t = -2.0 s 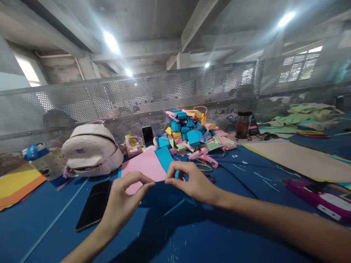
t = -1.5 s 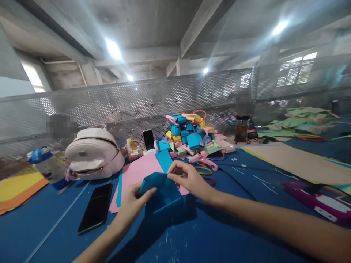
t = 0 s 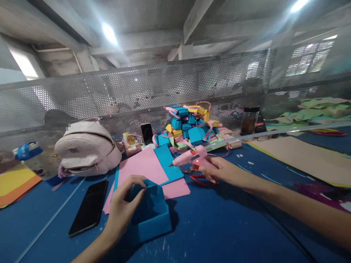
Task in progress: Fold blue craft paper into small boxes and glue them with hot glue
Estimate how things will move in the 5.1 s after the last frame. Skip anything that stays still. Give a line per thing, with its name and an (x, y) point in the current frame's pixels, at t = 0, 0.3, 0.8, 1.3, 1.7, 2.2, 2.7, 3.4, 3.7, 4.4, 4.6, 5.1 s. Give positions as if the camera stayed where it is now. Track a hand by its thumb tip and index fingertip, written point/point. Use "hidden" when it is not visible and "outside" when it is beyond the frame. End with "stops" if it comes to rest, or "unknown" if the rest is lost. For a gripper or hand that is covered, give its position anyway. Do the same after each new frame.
pink hot glue gun: (193, 156) (181, 164) (176, 168) (176, 167) (176, 167) (178, 168) (179, 169) (182, 172) (184, 174) (188, 176) stops
right hand: (196, 166)/(208, 177) (185, 175)/(185, 180) (181, 179)/(183, 184) (180, 179)/(185, 183) (180, 179)/(186, 183) (182, 180)/(190, 185) (185, 181)/(191, 186) (188, 183)/(195, 189) (190, 185)/(198, 190) (194, 187)/(194, 189) (195, 188)/(197, 190) (192, 187)/(194, 190)

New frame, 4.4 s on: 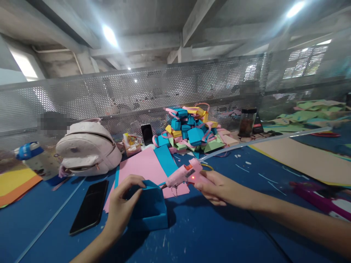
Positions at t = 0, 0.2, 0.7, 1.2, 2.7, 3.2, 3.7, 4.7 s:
pink hot glue gun: (188, 172) (188, 173) (185, 173) (183, 171) (188, 175) (191, 171) (203, 153) (200, 155)
left hand: (141, 187)/(144, 190) (142, 187)/(144, 190) (143, 187)/(144, 191) (142, 188)/(143, 192) (143, 188)/(144, 191) (143, 188)/(144, 191) (145, 187)/(144, 187) (148, 191)/(149, 193)
right hand: (193, 184)/(193, 186) (194, 184)/(196, 187) (191, 184)/(193, 187) (188, 181)/(189, 184) (193, 186)/(195, 187) (197, 180)/(198, 189) (204, 157)/(209, 165) (194, 185)/(193, 183)

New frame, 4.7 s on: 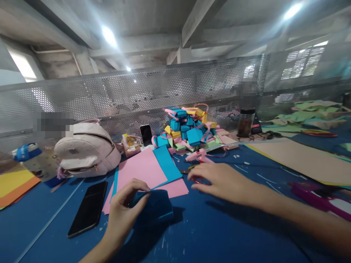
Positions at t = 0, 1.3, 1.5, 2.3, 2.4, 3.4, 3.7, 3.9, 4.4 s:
left hand: (148, 192)/(149, 194) (152, 205)/(155, 209) (153, 206)/(155, 210) (153, 207)/(156, 212) (153, 206)/(156, 211) (154, 209)/(157, 213) (154, 211)/(157, 213) (153, 209)/(157, 212) (153, 207)/(155, 212)
right hand: (194, 187)/(193, 184) (168, 204)/(168, 201) (168, 204)/(168, 202) (170, 201)/(169, 201) (170, 201)/(169, 201) (170, 200)/(169, 204) (170, 202)/(169, 206) (169, 203)/(168, 206) (169, 202)/(170, 202)

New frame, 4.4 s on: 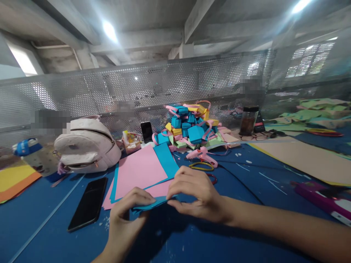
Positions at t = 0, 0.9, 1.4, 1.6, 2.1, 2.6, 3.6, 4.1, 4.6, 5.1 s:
blue folded paper box: (157, 203) (156, 204) (159, 205) (158, 207) (158, 206) (160, 206) (159, 208) stops
left hand: (152, 204)/(154, 209) (153, 204)/(155, 209) (157, 207)/(159, 211) (158, 207)/(160, 214) (158, 205)/(160, 210) (160, 207)/(162, 212) (160, 204)/(160, 211) (163, 207)/(163, 217) stops

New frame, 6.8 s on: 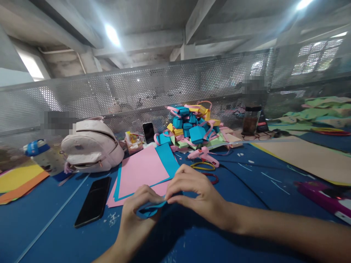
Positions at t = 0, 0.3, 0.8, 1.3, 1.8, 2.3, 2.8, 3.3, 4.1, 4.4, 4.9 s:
blue folded paper box: (161, 206) (161, 206) (161, 206) (161, 206) (161, 206) (160, 207) (160, 205) (159, 206) (158, 207) (157, 207) (154, 206)
left hand: (162, 202)/(164, 207) (163, 203)/(165, 208) (164, 203)/(165, 208) (162, 203)/(164, 207) (161, 201)/(163, 205) (163, 204)/(164, 209) (164, 202)/(164, 213) (162, 203)/(164, 211) (162, 201)/(163, 208) (158, 200)/(161, 206) (153, 192)/(155, 192)
right hand: (168, 202)/(165, 202) (167, 205)/(166, 205) (166, 207)/(165, 206) (166, 205)/(165, 203) (167, 202)/(168, 201) (167, 206)/(167, 205) (168, 198)/(169, 196) (165, 187)/(170, 192) (165, 193)/(169, 195) (167, 182)/(171, 186) (168, 175)/(170, 178)

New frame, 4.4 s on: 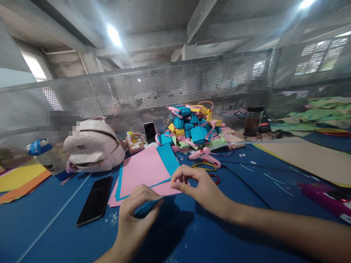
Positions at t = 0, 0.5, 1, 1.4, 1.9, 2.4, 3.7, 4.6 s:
blue folded paper box: (159, 207) (156, 206) (153, 197) (153, 195) (153, 189) (153, 192) stops
left hand: (160, 199)/(163, 206) (155, 191)/(157, 192) (147, 188)/(142, 175) (145, 188)/(143, 178) (145, 184)/(143, 178) (145, 187)/(142, 180) (144, 190)/(142, 185) (144, 189)/(142, 186)
right hand: (169, 182)/(173, 186) (170, 175)/(172, 178) (174, 175)/(179, 182) (172, 175)/(175, 180) (171, 182)/(177, 182) (170, 178)/(177, 180) (172, 185)/(177, 183) (171, 181)/(178, 181)

